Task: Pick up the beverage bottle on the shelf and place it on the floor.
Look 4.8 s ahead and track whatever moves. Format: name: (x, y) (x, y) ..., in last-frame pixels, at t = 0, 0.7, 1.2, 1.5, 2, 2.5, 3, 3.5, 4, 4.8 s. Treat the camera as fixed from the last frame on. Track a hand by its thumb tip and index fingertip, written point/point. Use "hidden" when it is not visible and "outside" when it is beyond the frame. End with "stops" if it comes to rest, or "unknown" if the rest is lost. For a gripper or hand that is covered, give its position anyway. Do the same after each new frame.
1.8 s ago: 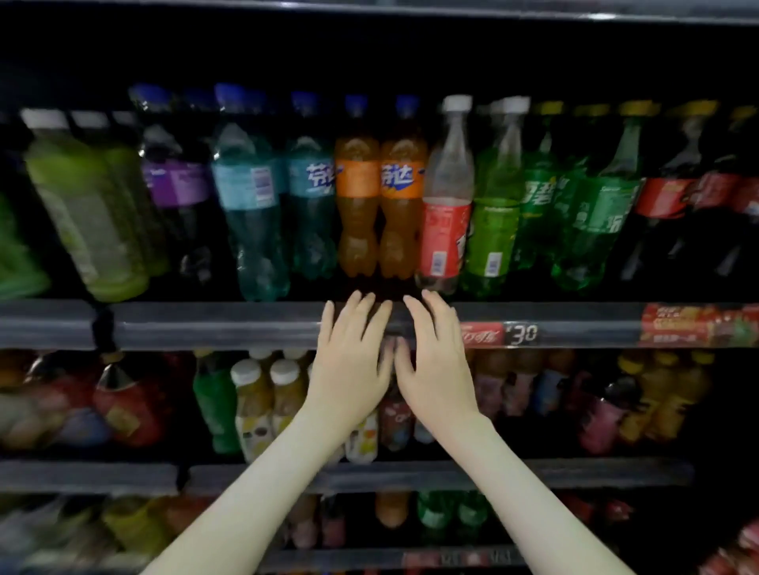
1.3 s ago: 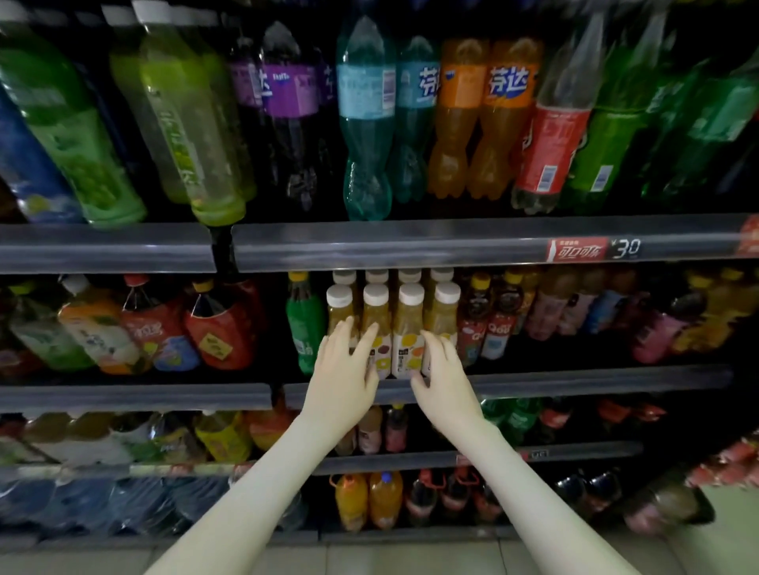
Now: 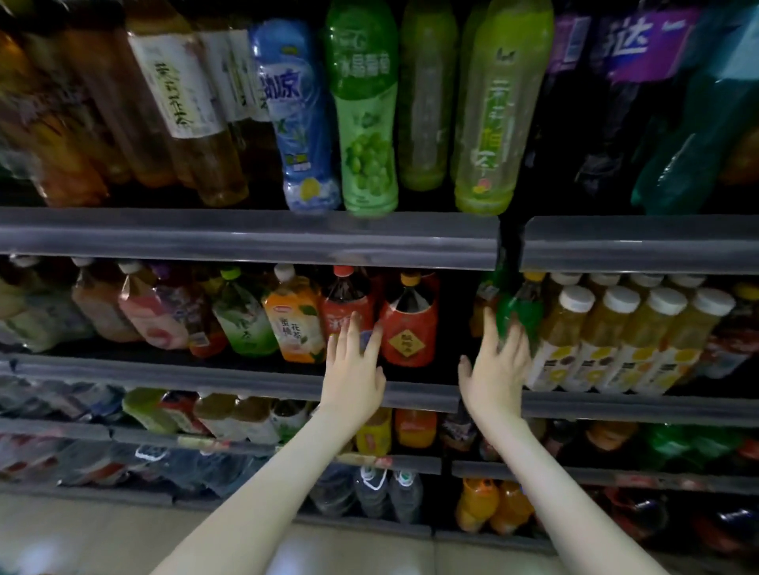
orange-label peach tea bottle: (294, 318) (294, 318) (274, 334) (273, 341) (233, 435) (177, 514) (150, 469) (172, 473) (160, 469) (92, 421)
large lime-green tea bottle with white cap: (148, 409) (148, 409) (148, 409) (148, 409) (148, 409) (148, 409) (148, 409) (148, 409) (154, 410) (38, 458)
left hand: (379, 364)/(374, 320) (310, 330)/(309, 291) (285, 387)/(296, 350) (253, 384)/(256, 345) (258, 451)/(228, 391) (151, 520)/(158, 463) (146, 445)/(141, 414) (177, 402)/(161, 376) (139, 395)/(128, 382) (7, 434)/(5, 427)
right hand: (463, 363)/(490, 313) (332, 343)/(329, 294) (253, 332)/(269, 303) (263, 322)/(276, 316) (199, 390)/(213, 377) (143, 471)/(158, 468) (156, 441)/(162, 444) (176, 437)/(181, 446) (175, 444)/(177, 452) (105, 399)/(113, 402)

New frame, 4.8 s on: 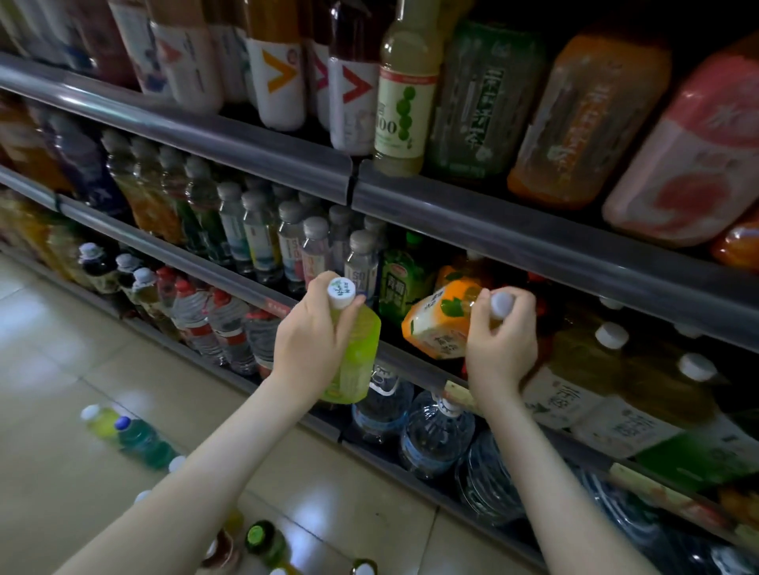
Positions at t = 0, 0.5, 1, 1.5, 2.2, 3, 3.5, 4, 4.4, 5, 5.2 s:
large lime-green tea bottle with white cap: (352, 347) (349, 355) (450, 327) hidden hidden outside outside outside outside (584, 117) (569, 119)
large amber tea bottle with white cap: (587, 121) (587, 121) (587, 121) (587, 121) (587, 121) (587, 121) (601, 112) (617, 119) (618, 38) (404, 55) (387, 50)
left hand: (358, 291)/(332, 278) (350, 298)/(327, 286) (527, 161)/(456, 164) unknown
right hand: (487, 292)/(493, 301) (443, 283)/(468, 271) (431, 395)/(463, 220) unknown

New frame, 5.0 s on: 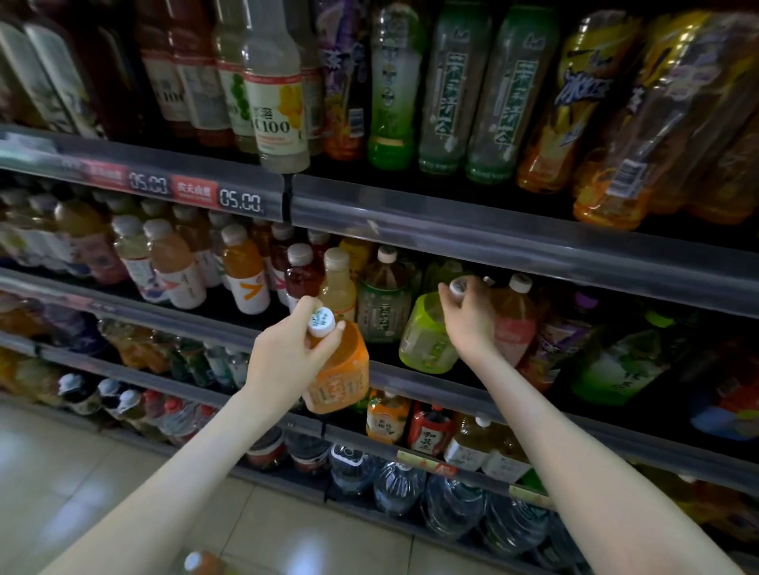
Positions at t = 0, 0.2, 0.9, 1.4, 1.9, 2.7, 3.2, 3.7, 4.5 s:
large lime-green tea bottle with white cap: (433, 332) (427, 329) (435, 315) (446, 308) stops
large amber tea bottle with white cap: (336, 365) (327, 361) (350, 367) (518, 395) (700, 445) (748, 421) (632, 365) (625, 360) (625, 363)
large green tea bottle with green cap: (626, 365) (626, 365) (626, 365) (626, 365) (628, 359) (652, 386) (555, 412) (545, 414) (528, 449)
left hand: (343, 322)/(320, 325) (329, 320)/(310, 323) (358, 329)/(340, 331) (550, 363)/(527, 348) (662, 363)/(639, 319) (714, 379)/(681, 352) (610, 382)/(585, 359) (588, 375)/(574, 358) (558, 465)/(515, 409)
right hand: (443, 285)/(453, 288) (414, 295)/(438, 266) (439, 317)/(434, 266) (512, 420)/(526, 335) (704, 455)/(745, 393) (743, 437)/outside (637, 378)/(647, 327) (629, 368)/(674, 325) (550, 425)/(533, 406)

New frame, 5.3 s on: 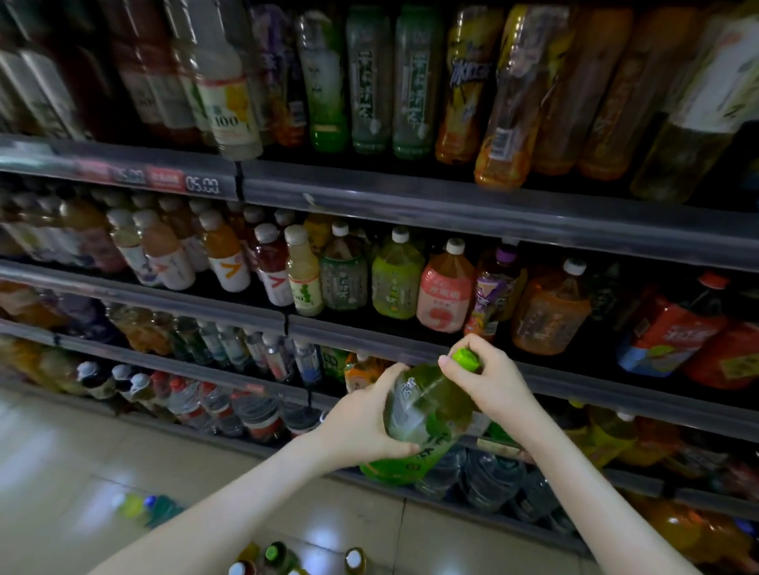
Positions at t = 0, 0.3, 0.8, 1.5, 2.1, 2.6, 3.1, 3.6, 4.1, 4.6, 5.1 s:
large green tea bottle with green cap: (425, 421) (412, 407) (392, 352) (408, 326) (383, 301) (340, 284) (336, 274) (346, 270) stops
large jasmine tea bottle with dark green label: (344, 272) (344, 272) (347, 270) (347, 293) (289, 305) (227, 309) (236, 327) (325, 313) (408, 336) (570, 358) (629, 332)
left hand: (423, 449)/(411, 361) (383, 370)/(377, 328) (344, 269)/(351, 231) (346, 302)/(341, 277) (286, 254)/(276, 250) (229, 273)/(219, 266) (248, 291)/(239, 285) (341, 278)/(342, 261) (405, 364)/(409, 311) (566, 356)/(552, 313) (555, 315)/(583, 286)
right hand: (435, 358)/(450, 368) (410, 355)/(427, 362) (396, 309)/(407, 319) (424, 284)/(433, 294) (396, 257)/(405, 264) (336, 237)/(354, 237) (317, 263)/(342, 226) (308, 323)/(336, 268) (399, 312)/(425, 287) (614, 316)/(627, 337) (666, 303)/(679, 309)

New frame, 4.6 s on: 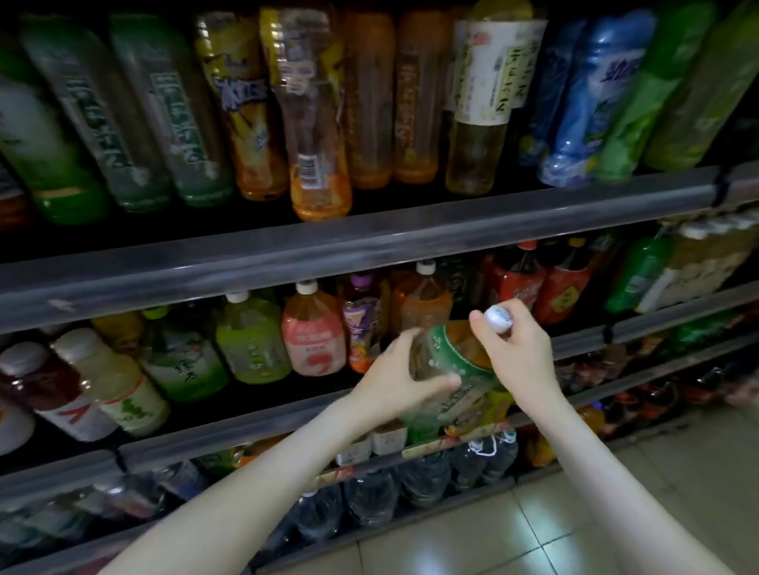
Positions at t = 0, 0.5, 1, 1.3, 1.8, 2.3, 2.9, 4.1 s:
large amber tea bottle with white cap: (423, 301) (427, 313) (421, 316) (426, 314) (418, 317) stops
large jasmine tea bottle with dark green label: (457, 368) (491, 315) (466, 302) stops
slim purple-capped tea bottle: (362, 321) (362, 321) (362, 321) (362, 321) (361, 319) (360, 343) (8, 178) outside
left hand: (453, 366)/(425, 324) (426, 316)/(440, 281) (409, 322)/(438, 286) (410, 336)/(436, 290) (311, 363)/(324, 317) (309, 378)/(306, 331) outside outside
right hand: (477, 313)/(494, 328) (507, 278)/(517, 279) (455, 281)/(476, 250) (452, 314)/(450, 262) (355, 337)/(361, 281) (355, 367)/(336, 326) outside outside

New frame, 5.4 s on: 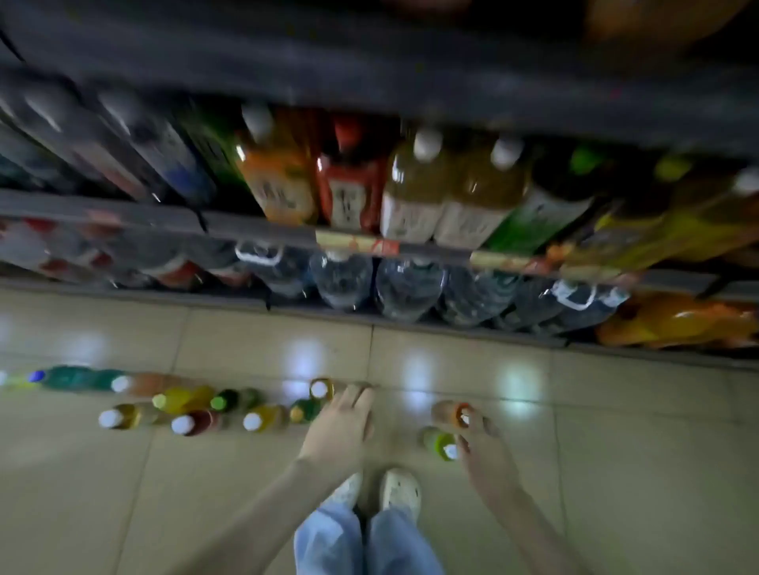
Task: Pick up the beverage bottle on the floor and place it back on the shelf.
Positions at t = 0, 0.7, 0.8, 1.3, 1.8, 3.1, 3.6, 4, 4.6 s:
slim lime-green tea bottle with white cap: (440, 445) (446, 434) (472, 421) hidden hidden hidden hidden hidden hidden
left hand: (369, 413)/(380, 387) (421, 455)/(424, 402) (442, 439)/(434, 375) unknown
right hand: (457, 438)/(465, 410) (447, 433)/(454, 425) (469, 415)/(485, 406) unknown

